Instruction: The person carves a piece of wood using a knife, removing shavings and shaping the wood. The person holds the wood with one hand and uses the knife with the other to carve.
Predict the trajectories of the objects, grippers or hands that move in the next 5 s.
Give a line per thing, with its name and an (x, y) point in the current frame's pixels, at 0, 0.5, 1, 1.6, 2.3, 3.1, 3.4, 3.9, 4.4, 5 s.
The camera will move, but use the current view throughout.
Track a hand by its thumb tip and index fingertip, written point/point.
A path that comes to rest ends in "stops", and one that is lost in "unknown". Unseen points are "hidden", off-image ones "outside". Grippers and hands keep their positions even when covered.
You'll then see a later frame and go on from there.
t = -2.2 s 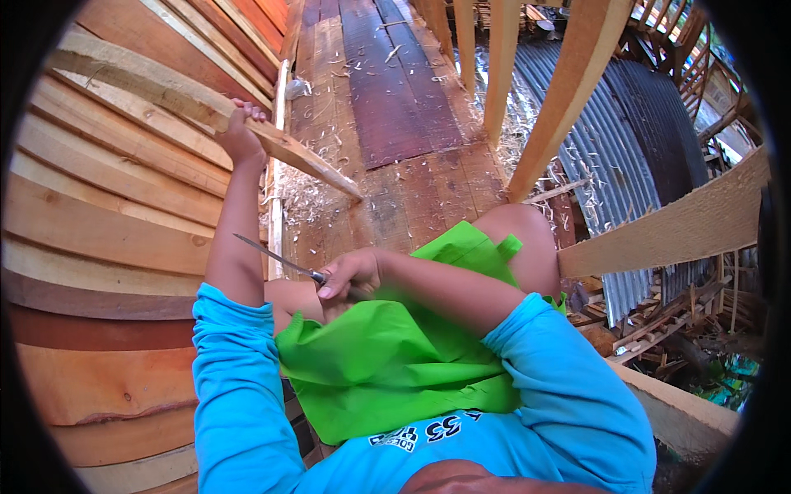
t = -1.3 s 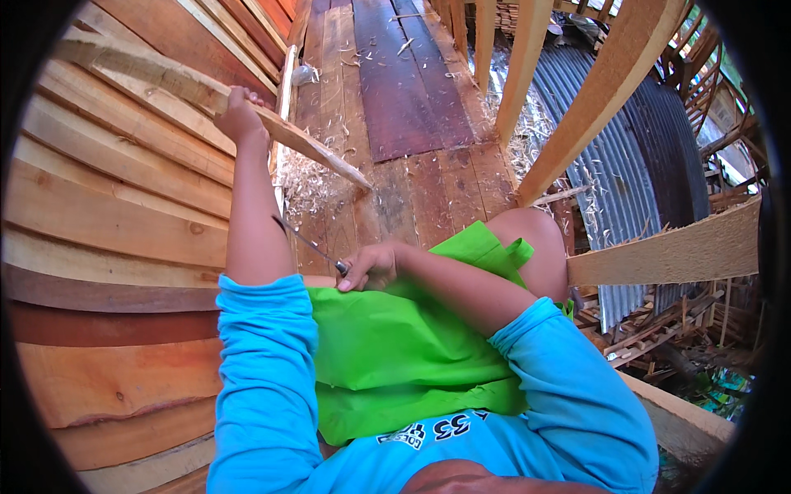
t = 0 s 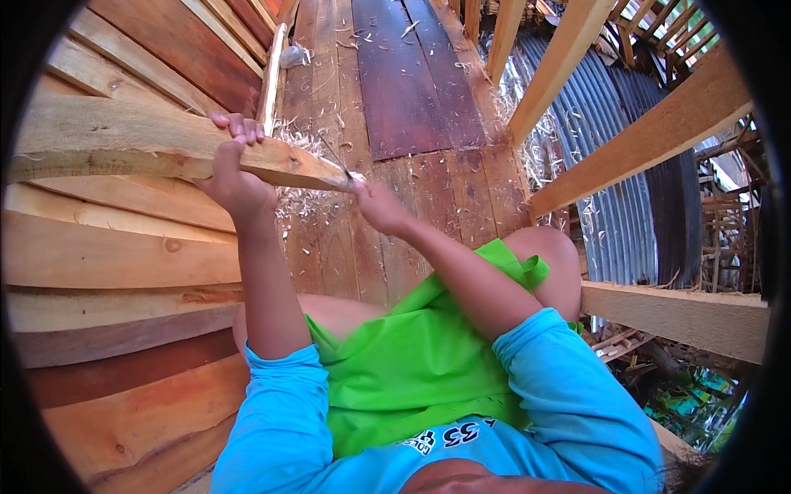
long wooden plank with tapered end: (179, 144) (168, 170) (147, 155) (161, 144) (178, 170) (171, 186) (168, 185) (181, 173) (184, 175) (190, 171)
knife with dark handle: (345, 172) (323, 181) (322, 180) (378, 102) (359, 184) (320, 183) (308, 182) (322, 167) (313, 169) (336, 150)
left hand: (241, 146)/(221, 126) (215, 161)/(199, 145) (226, 147)/(211, 141) (242, 141)/(228, 137) (241, 170)/(220, 146) (225, 181)/(198, 161) (221, 176)/(195, 159) (234, 171)/(206, 150) (245, 175)/(216, 147) (251, 176)/(220, 146)
right hand: (352, 184)/(356, 203) (332, 188)/(341, 204) (330, 176)/(347, 191) (372, 99)/(369, 117) (362, 184)/(372, 204) (327, 184)/(342, 206) (319, 191)/(334, 207) (333, 179)/(343, 202) (335, 176)/(352, 198) (351, 155)/(352, 180)

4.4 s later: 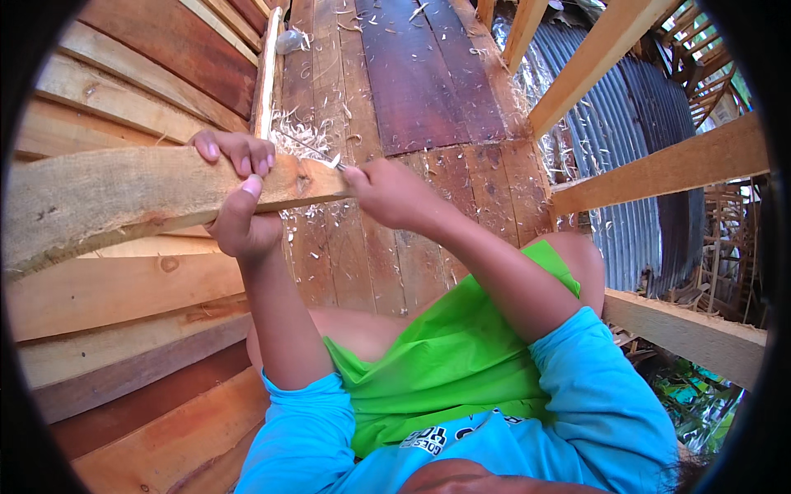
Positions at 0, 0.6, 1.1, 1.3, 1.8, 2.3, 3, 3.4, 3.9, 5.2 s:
long wooden plank with tapered end: (176, 188) (183, 183) (189, 181) (191, 182) (190, 185) (185, 190) (172, 184) stops
knife with dark handle: (331, 162) (358, 141) (337, 149) (339, 152) (350, 162) (394, 140) (564, 67) (546, 83) (580, 116) (354, 168)
left hand: (257, 184)/(216, 148) (265, 186)/(222, 146) (274, 186)/(231, 145) (278, 188)/(237, 145) (273, 191)/(238, 147) (259, 195)/(225, 152) (234, 190)/(202, 154) (239, 191)/(206, 154) (238, 190)/(207, 153) (241, 184)/(208, 150)
right hand: (358, 170)/(375, 195) (376, 146)/(376, 175) (348, 160)/(369, 195) (352, 158)/(378, 191) (360, 160)/(384, 188) (396, 122)/(411, 154) (548, 75)/(549, 81) (557, 105)/(559, 104) (595, 144)/(597, 137) (367, 178)/(380, 192)

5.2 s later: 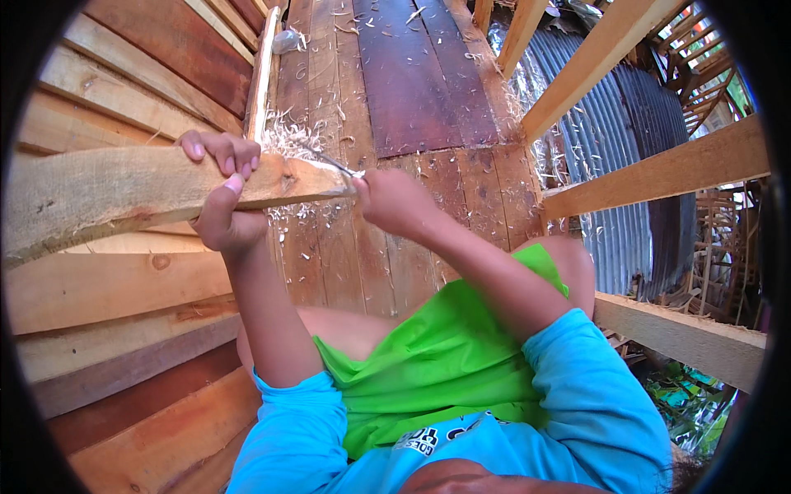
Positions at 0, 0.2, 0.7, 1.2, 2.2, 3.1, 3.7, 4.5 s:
long wooden plank with tapered end: (167, 184) (167, 180) (171, 179) (174, 180) (169, 182) (168, 192) (175, 189) (180, 194)
knife with dark handle: (344, 170) (336, 164) (339, 172) (322, 164) (360, 172) (334, 171) (344, 166) (350, 165)
left hand: (233, 185)/(200, 150) (234, 177)/(199, 147) (237, 173)/(199, 144) (247, 179)/(208, 149) (241, 184)/(202, 149) (237, 187)/(199, 156) (241, 198)/(207, 155) (250, 211)/(214, 165)
right hand: (356, 180)/(369, 194) (359, 180)/(369, 192) (351, 187)/(364, 195) (349, 185)/(362, 193) (371, 184)/(374, 204) (347, 174)/(353, 208) (358, 175)/(364, 202) (366, 175)/(374, 201)

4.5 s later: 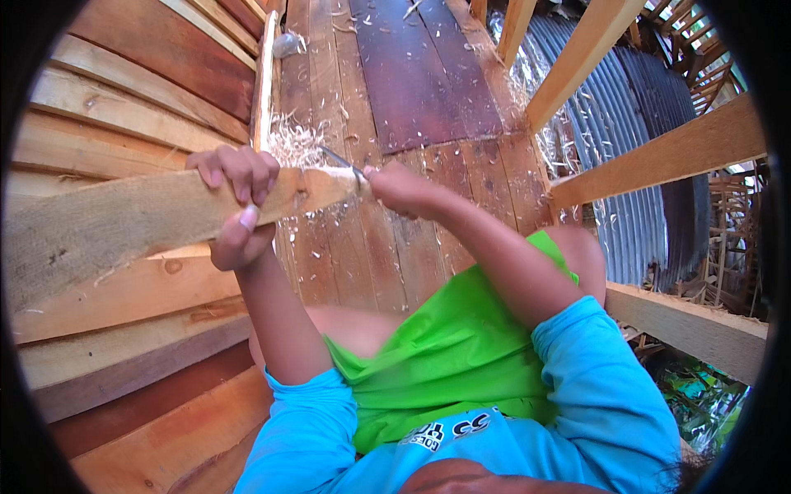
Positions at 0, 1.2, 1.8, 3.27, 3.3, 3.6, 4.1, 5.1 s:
long wooden plank with tapered end: (183, 207) (179, 188) (175, 190) (182, 216) stops
knife with dark handle: (352, 168) (372, 179) (375, 181) (340, 162) (351, 159) (360, 154) (347, 159) (335, 161)
left hand: (249, 219)/(213, 178) (248, 188)/(211, 155) (245, 175)/(205, 151) (223, 186)/(193, 182) (224, 186)/(193, 183) (226, 183)/(193, 180) (222, 188)/(192, 185) (230, 190)/(197, 184)
right hand: (368, 176)/(379, 201) (374, 185)/(380, 208) (373, 188)/(378, 209) (355, 170)/(364, 187) (357, 169)/(365, 185) (369, 168)/(377, 183) (354, 172)/(363, 189) (358, 164)/(369, 182)

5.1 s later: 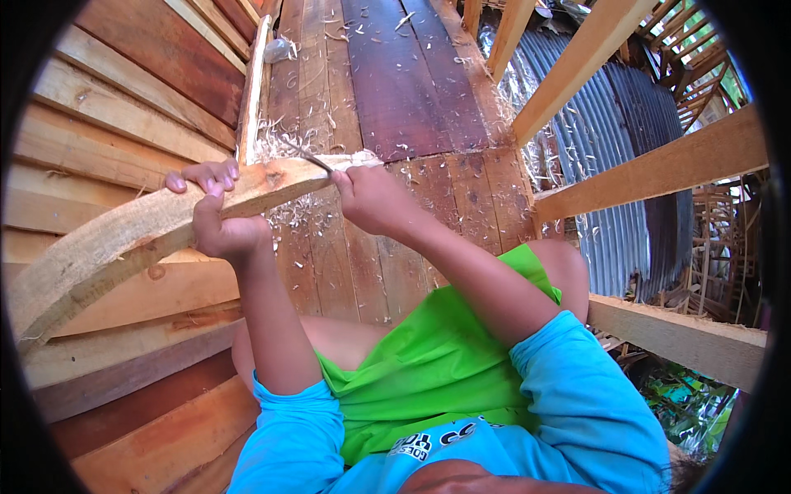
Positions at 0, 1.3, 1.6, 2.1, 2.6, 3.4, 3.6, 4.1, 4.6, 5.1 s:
knife with dark handle: (321, 164) (337, 162) (326, 163) (338, 163) (354, 160) (332, 161) (348, 161) (338, 164) (329, 165) (331, 169)
left hand: (216, 190)/(183, 182) (224, 187)/(187, 177) (224, 191)/(188, 180) (225, 186)/(188, 176) (232, 180)/(193, 169) (229, 190)/(193, 178) (226, 190)/(190, 179) (227, 186)/(190, 175) stops

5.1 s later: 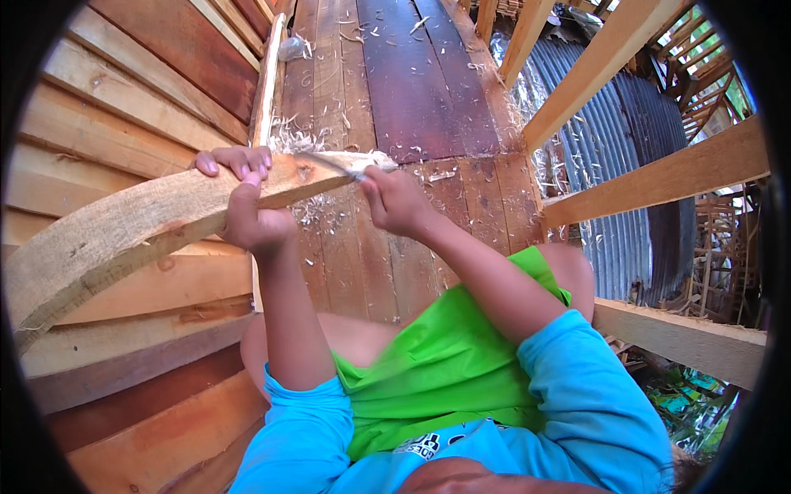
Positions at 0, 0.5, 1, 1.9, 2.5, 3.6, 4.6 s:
knife with dark handle: (346, 172) (379, 162) (386, 161) (393, 162) (356, 164) (376, 161) (347, 168)
right hand: (371, 176)/(375, 188) (376, 171)/(378, 178) (394, 172)/(399, 186) (391, 173)/(400, 184) (368, 166)/(378, 185) (380, 166)/(384, 182) (368, 168)/(376, 182)

